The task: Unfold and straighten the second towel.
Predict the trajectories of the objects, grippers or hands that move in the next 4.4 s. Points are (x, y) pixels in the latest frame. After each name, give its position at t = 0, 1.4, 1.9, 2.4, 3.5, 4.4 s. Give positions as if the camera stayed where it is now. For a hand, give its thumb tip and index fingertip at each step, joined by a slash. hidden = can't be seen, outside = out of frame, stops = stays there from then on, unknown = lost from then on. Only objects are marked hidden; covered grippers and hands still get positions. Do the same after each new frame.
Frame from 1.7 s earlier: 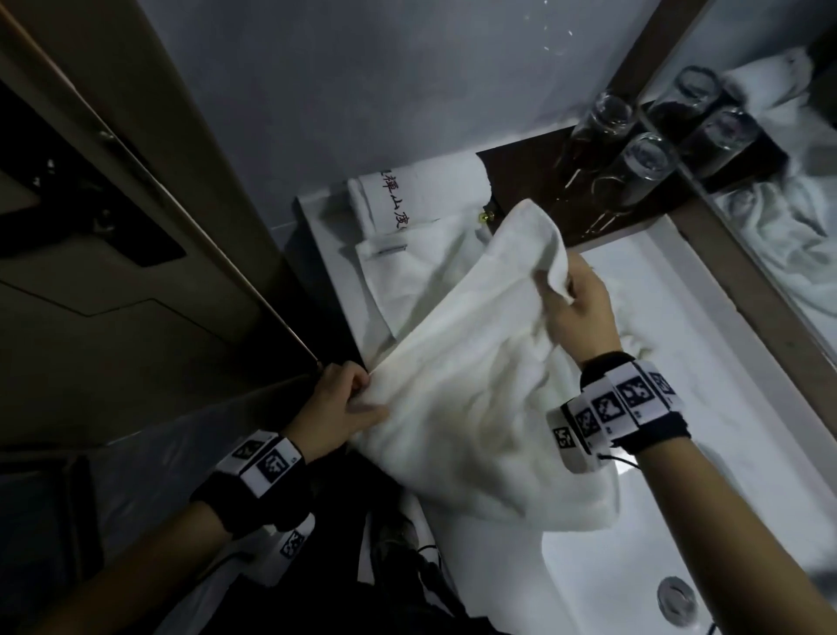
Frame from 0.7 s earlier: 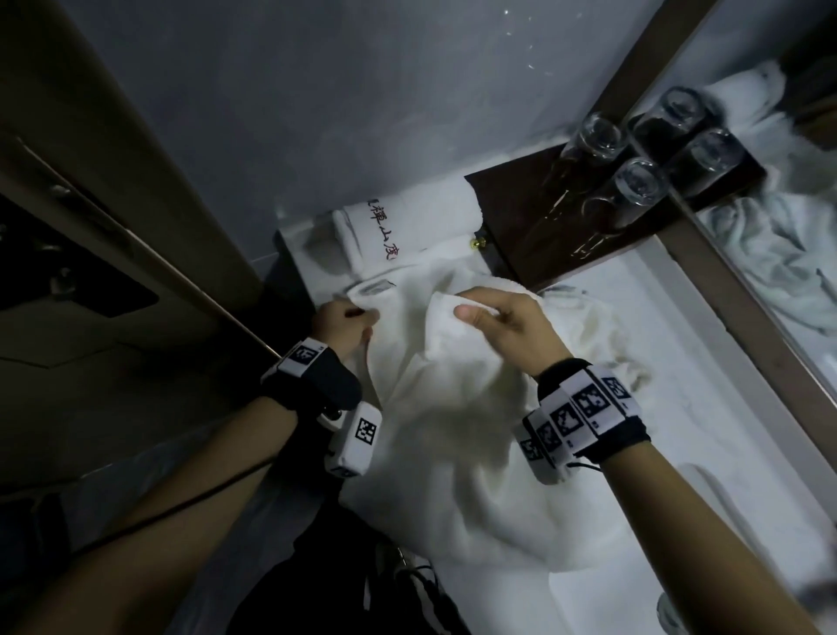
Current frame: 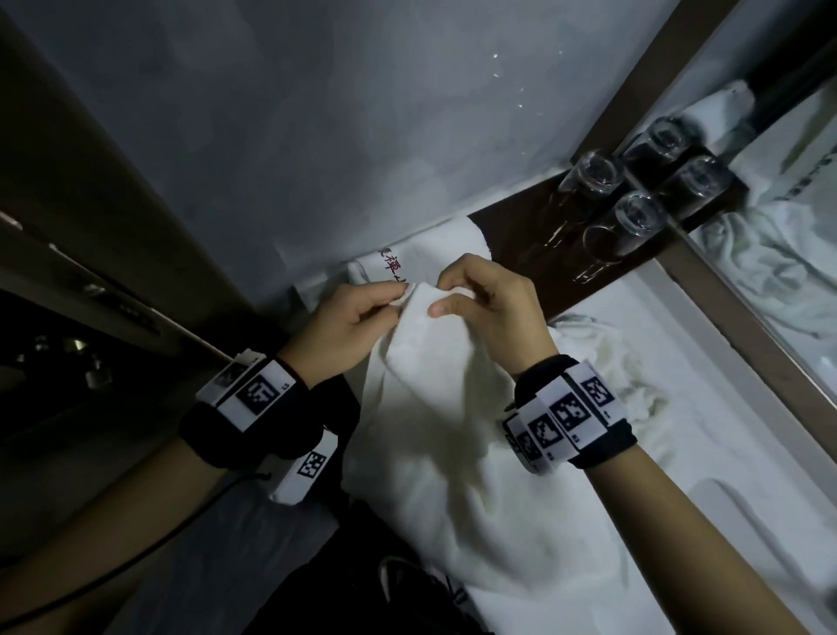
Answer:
white towel with red lettering: (458, 439) (474, 427) (486, 422) (486, 414) (485, 423) (487, 391)
left hand: (400, 308)/(402, 319) (352, 270)/(354, 247) (467, 317)/(483, 307) (448, 316)/(456, 281) (362, 278)/(354, 273) (361, 336)/(366, 285)
right hand: (425, 306)/(440, 296) (624, 337)/(634, 335) (564, 365)/(586, 371) (602, 324)/(618, 328) (615, 335)/(606, 353) (625, 362)/(644, 340)

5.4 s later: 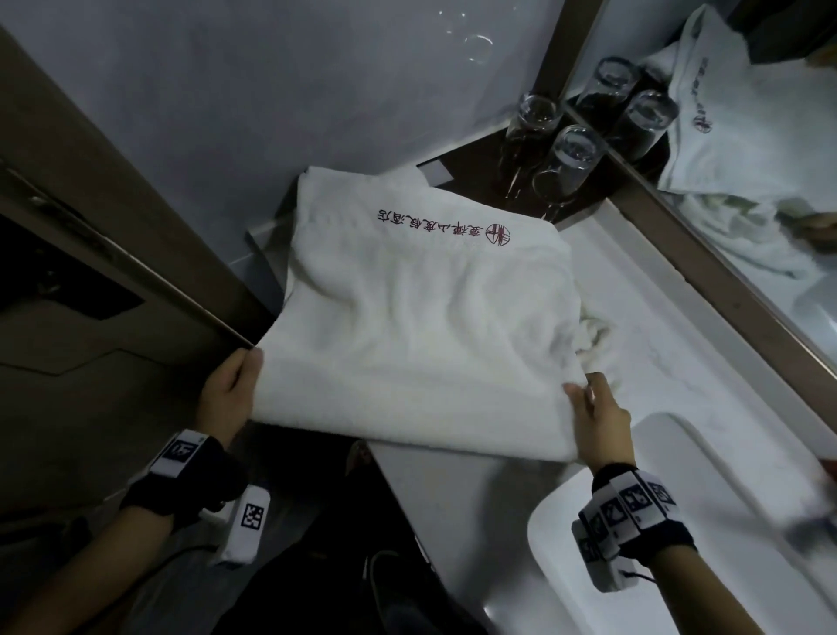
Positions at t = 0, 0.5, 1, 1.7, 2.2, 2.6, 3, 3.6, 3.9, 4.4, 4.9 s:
white towel with red lettering: (425, 325) (435, 328) (425, 319) (425, 305) (430, 318) (433, 332) (436, 207) (416, 333) (427, 360) (437, 381) (437, 380)
left hand: (261, 353)/(270, 371) (287, 368)/(294, 355) (325, 207)/(315, 204) (322, 173)/(323, 178) (348, 187)/(353, 182) (370, 248)/(370, 227) (331, 106)/(328, 77) (347, 416)/(375, 385) (363, 469)/(392, 410) (393, 408)/(416, 334) (393, 409)/(418, 333)
right hand: (569, 383)/(574, 389) (578, 384)/(577, 403) (543, 284)/(556, 263) (514, 213)/(518, 209) (502, 235)/(537, 227) (493, 257)/(510, 241) (567, 119)/(560, 102) (487, 401)/(492, 383) (504, 460)/(515, 436) (531, 283)/(548, 280) (481, 309)/(492, 309)

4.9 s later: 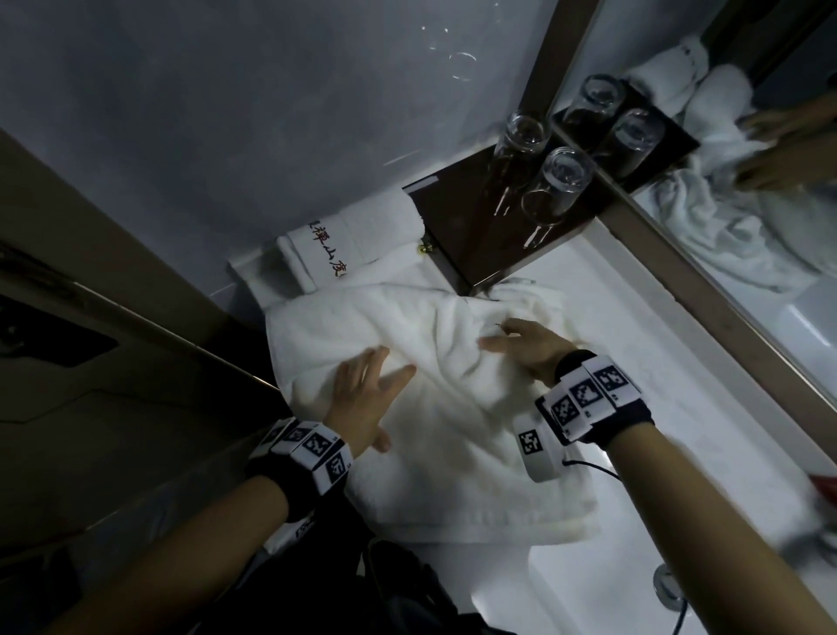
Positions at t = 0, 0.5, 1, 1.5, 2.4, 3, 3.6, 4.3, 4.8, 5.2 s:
white towel with red lettering: (432, 412) (433, 399) (435, 397) (429, 386) (420, 330) (421, 333) stops
left hand: (387, 443)/(410, 363) (387, 443)/(410, 366) (294, 293)/(293, 310) (298, 280)/(297, 256) (328, 412)/(290, 361) (302, 413)/(296, 414) (278, 442)/(281, 432) (298, 437)/(283, 424) (315, 326)/(314, 286) (435, 382)/(443, 304)
right hand: (475, 339)/(485, 336) (557, 296)/(569, 283) (539, 279)/(556, 289) (547, 263)/(549, 279) (541, 386)/(576, 367) (541, 419)/(560, 430) (573, 432)/(581, 436) (558, 463)/(573, 448) (541, 327)/(559, 311) (540, 243)/(572, 234)

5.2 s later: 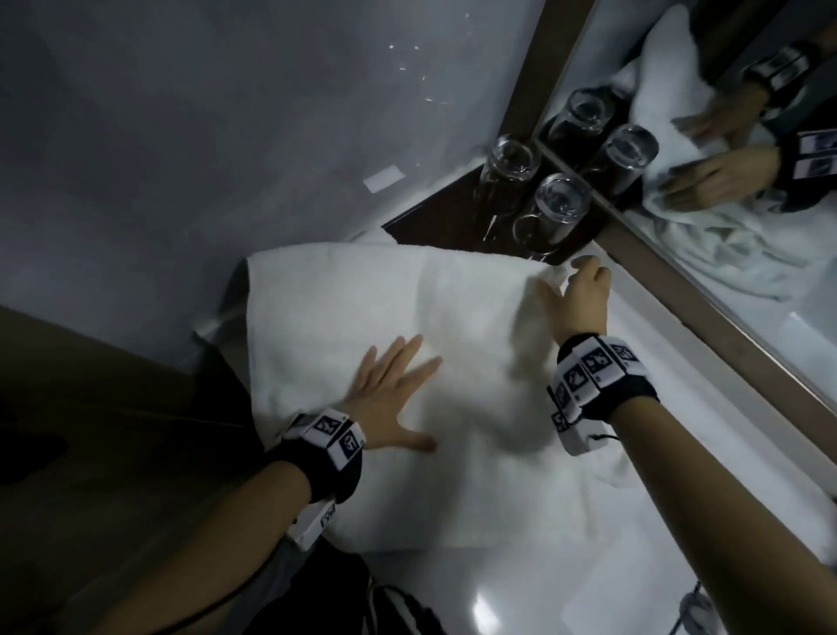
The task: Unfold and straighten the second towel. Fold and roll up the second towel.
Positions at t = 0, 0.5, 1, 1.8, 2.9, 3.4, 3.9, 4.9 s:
white towel with red lettering: (418, 393) (425, 390) (423, 397) (433, 395) (429, 381) (430, 372) (429, 384) (426, 498)
left hand: (439, 444)/(440, 354) (445, 449)/(442, 354) (380, 320)/(390, 287) (335, 294)/(334, 263) (389, 556)/(423, 478) (414, 529)/(423, 455) (309, 495)/(356, 447) (268, 483)/(284, 465)
right hand: (539, 280)/(572, 266) (581, 264)/(579, 279) (568, 274)/(563, 257) (583, 279)/(613, 271) (443, 549)/(436, 461) (450, 516)/(452, 477) (579, 516)/(520, 458) (599, 458)/(604, 480)

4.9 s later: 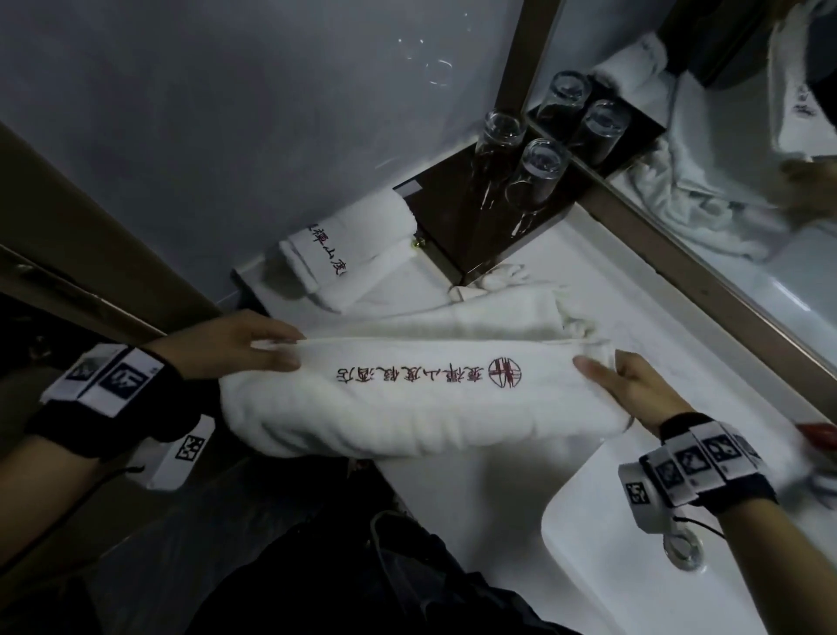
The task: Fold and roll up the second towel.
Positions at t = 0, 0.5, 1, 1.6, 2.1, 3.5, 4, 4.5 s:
white towel with red lettering: (425, 386) (419, 372) (421, 373) (406, 393) (428, 407) (427, 409) (431, 425) (436, 422)
left hand: (298, 364)/(310, 353) (289, 349)/(292, 350) (298, 358)/(299, 335) (302, 299)/(315, 289) (388, 388)/(403, 343) (397, 328)/(390, 319) (350, 349)/(344, 346) (341, 320)/(345, 319)
right hand: (571, 359)/(578, 385) (528, 289)/(545, 296) (518, 299)/(547, 291) (541, 362)/(551, 376) (556, 412)/(562, 385) (511, 368)/(519, 364) (527, 418)/(531, 421) (554, 399)/(558, 395)

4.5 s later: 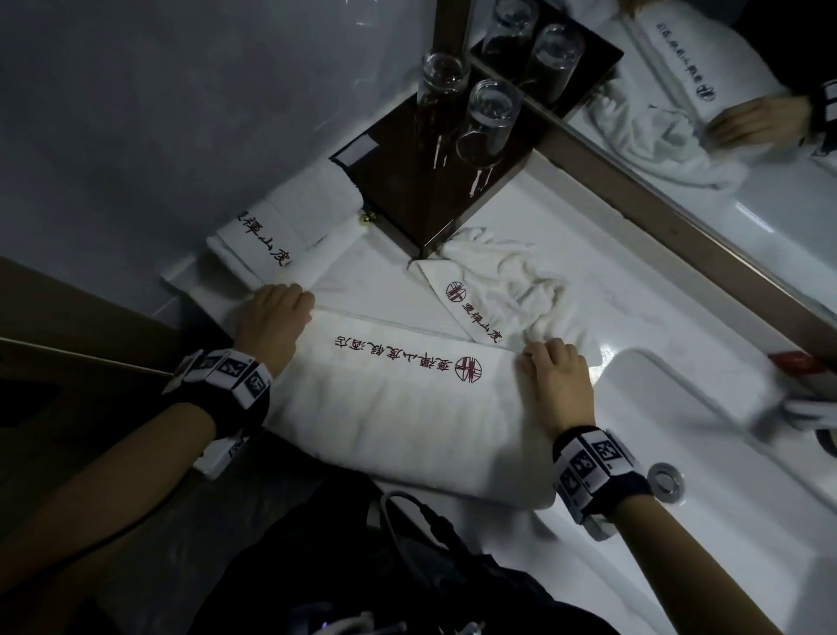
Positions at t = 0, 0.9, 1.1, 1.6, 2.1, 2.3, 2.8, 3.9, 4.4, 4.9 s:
white towel with red lettering: (412, 408) (404, 404) (402, 399) (395, 405) (400, 324) (409, 286) (400, 378) (402, 388) (412, 441) (422, 443)
left hand: (293, 316)/(298, 314) (357, 340)/(351, 296) (317, 343)/(306, 295) (303, 346)/(296, 319) (256, 280)/(269, 267) (258, 320)/(278, 286) (349, 445)/(351, 363) (435, 481)/(456, 441) (402, 552)/(430, 482) (505, 574)/(484, 493)
right hand: (530, 366)/(534, 361) (452, 406)/(458, 352) (449, 405)/(458, 351) (428, 396)/(448, 345) (520, 313)/(522, 288) (542, 329)/(533, 281) (473, 485)/(459, 425) (472, 448)/(491, 390) (476, 484)/(484, 431) (511, 497)/(510, 495)

